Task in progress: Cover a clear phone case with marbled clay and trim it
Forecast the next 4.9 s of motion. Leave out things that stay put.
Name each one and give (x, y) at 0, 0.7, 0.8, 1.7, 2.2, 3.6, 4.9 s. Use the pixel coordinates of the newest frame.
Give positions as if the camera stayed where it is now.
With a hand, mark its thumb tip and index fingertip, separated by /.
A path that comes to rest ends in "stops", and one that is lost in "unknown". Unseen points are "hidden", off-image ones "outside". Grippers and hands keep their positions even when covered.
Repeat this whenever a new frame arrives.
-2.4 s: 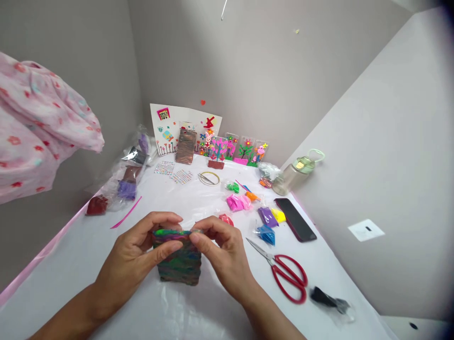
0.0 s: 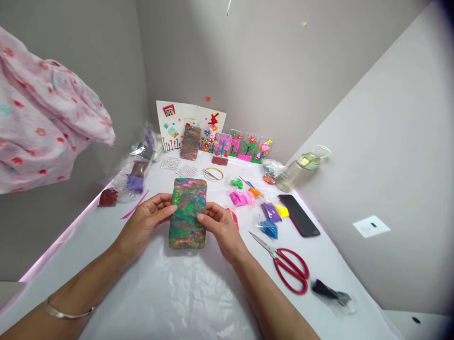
phone case covered in marbled clay: (188, 213) (192, 220) (193, 224) (196, 223) (200, 226) (198, 226) (195, 231)
left hand: (182, 206)/(181, 200) (187, 213)/(187, 204) (188, 214)/(189, 203) (192, 217)/(192, 208) (194, 222)/(194, 209) (190, 217)/(189, 206) (191, 212)/(189, 201)
right hand: (196, 216)/(195, 208) (193, 220)/(194, 205) (193, 221)/(196, 206) (190, 223)/(194, 208) (192, 219)/(197, 208) (194, 219)/(197, 205) (196, 216)/(199, 203)

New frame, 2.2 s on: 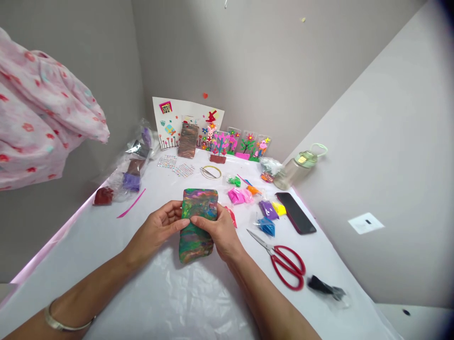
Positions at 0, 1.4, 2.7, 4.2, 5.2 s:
phone case covered in marbled clay: (198, 224) (196, 224) (193, 229) (187, 215) (186, 209)
left hand: (192, 221)/(192, 207) (187, 215)/(187, 205) (189, 211)/(187, 199) (191, 216)/(189, 202) (192, 220)/(187, 201)
right hand: (190, 218)/(195, 206) (191, 217)/(194, 203) (193, 214)/(197, 201) (196, 214)/(199, 196) (193, 218)/(198, 196)

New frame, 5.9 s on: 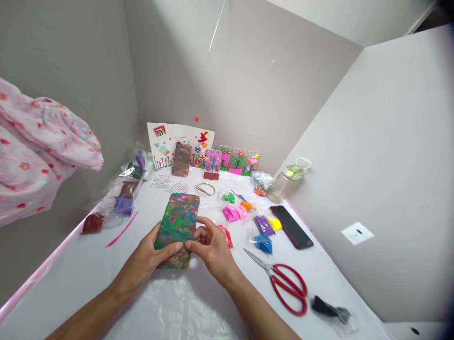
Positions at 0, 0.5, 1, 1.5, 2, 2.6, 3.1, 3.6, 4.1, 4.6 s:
phone case covered in marbled clay: (177, 230) (177, 230) (181, 235) (180, 240) (178, 238) (193, 220) (195, 220) (192, 227) (192, 231) (177, 229)
left hand: (184, 240)/(179, 220) (183, 242)/(179, 221) (184, 243)/(183, 222) (182, 235)/(183, 220) (181, 237)/(180, 221) (165, 222)/(179, 220) (173, 227)/(176, 218) (173, 235)/(173, 223) (171, 241)/(175, 238) (156, 218)/(156, 214)
right hand: (181, 246)/(187, 220) (181, 245)/(185, 222) (186, 239)/(190, 224) (185, 240)/(190, 226) (187, 236)/(190, 222) (204, 221)/(204, 215) (207, 219)/(207, 214) (204, 220)/(202, 221) (203, 222)/(198, 222) (209, 214)/(205, 226)

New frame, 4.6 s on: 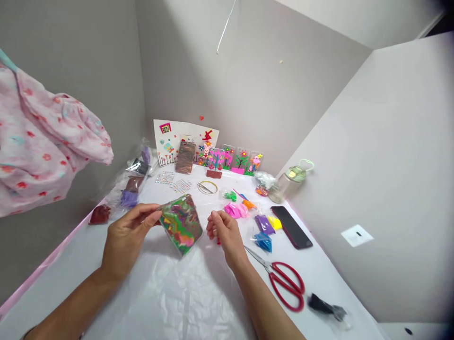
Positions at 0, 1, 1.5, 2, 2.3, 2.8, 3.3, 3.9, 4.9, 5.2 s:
phone case covered in marbled clay: (181, 223) (200, 222) (200, 222) (200, 222) (200, 222) (182, 204) (184, 209) (185, 210) (186, 214) (186, 214)
red-handled scissors: (277, 274) (277, 274) (277, 274) (277, 274) (277, 274) hidden hidden (207, 229) (206, 235) (207, 233)
left hand: (162, 211)/(161, 208) (177, 223)/(177, 220) (194, 217)/(185, 220) (190, 211)/(185, 215) (190, 211)/(185, 216) (184, 199)/(183, 198) (189, 205)/(186, 196) (190, 203)/(186, 193) (194, 207)/(189, 197) (195, 208)/(190, 197)

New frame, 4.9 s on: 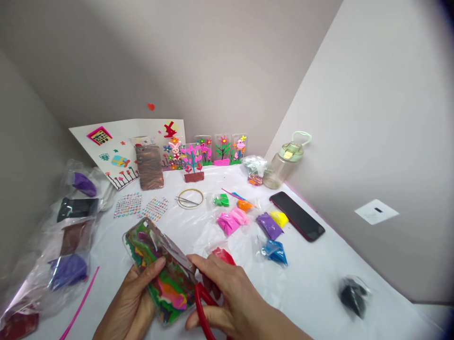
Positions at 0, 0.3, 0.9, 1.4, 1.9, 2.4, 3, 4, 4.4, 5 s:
phone case covered in marbled clay: (160, 271) (160, 272) (162, 273) (166, 273) (172, 277) (173, 280) (173, 280) (181, 287) (181, 287) (167, 286)
red-handled scissors: (199, 288) (199, 289) (199, 288) (199, 287) (201, 284) (202, 284) (203, 280) (204, 279) (205, 277) (225, 268)
left hand: (171, 255)/(163, 232) (172, 256)/(164, 233) (173, 256)/(167, 235) (176, 258)/(166, 233) (188, 266)/(179, 240) (188, 265)/(183, 242) (188, 265)/(182, 249) (200, 279)/(191, 245) (201, 284)/(196, 251) (177, 297)/(175, 270)
right hand: (179, 338)/(184, 264) (179, 331)/(183, 263) (180, 320)/(183, 271) (181, 326)/(184, 263) (182, 319)/(182, 274) (183, 310)/(184, 268) (186, 308)/(186, 273) (189, 309)/(189, 269) (188, 305)/(195, 284) (210, 303)/(208, 246)

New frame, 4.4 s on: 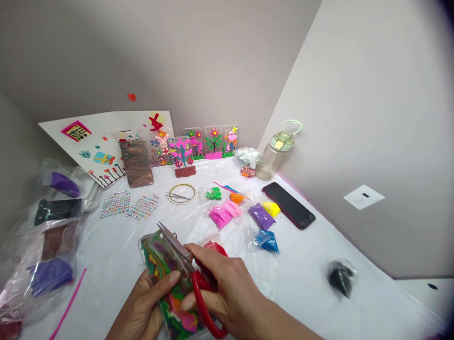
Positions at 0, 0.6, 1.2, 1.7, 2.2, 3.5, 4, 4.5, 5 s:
phone case covered in marbled clay: (170, 283) (155, 284) (139, 276) (162, 288) (181, 291) (186, 293) (171, 269) (175, 263) (176, 253)
red-handled scissors: (194, 272) (215, 262) (200, 272) hidden hidden hidden outside stops
left hand: (190, 279)/(186, 247) (166, 293)/(165, 267) (154, 265)/(143, 239) (177, 273)/(168, 255) (185, 277)/(181, 253) (191, 276)/(186, 253) (158, 253)/(167, 236) (153, 261)/(166, 247) (148, 280)/(160, 265)
right hand: (176, 302)/(184, 279) (198, 298)/(197, 241) (201, 296)/(198, 265) (195, 311)/(190, 306) (195, 280)/(193, 245) (188, 286)/(194, 238) (187, 280)/(184, 274) (191, 277)/(187, 269) (195, 279)/(193, 255)

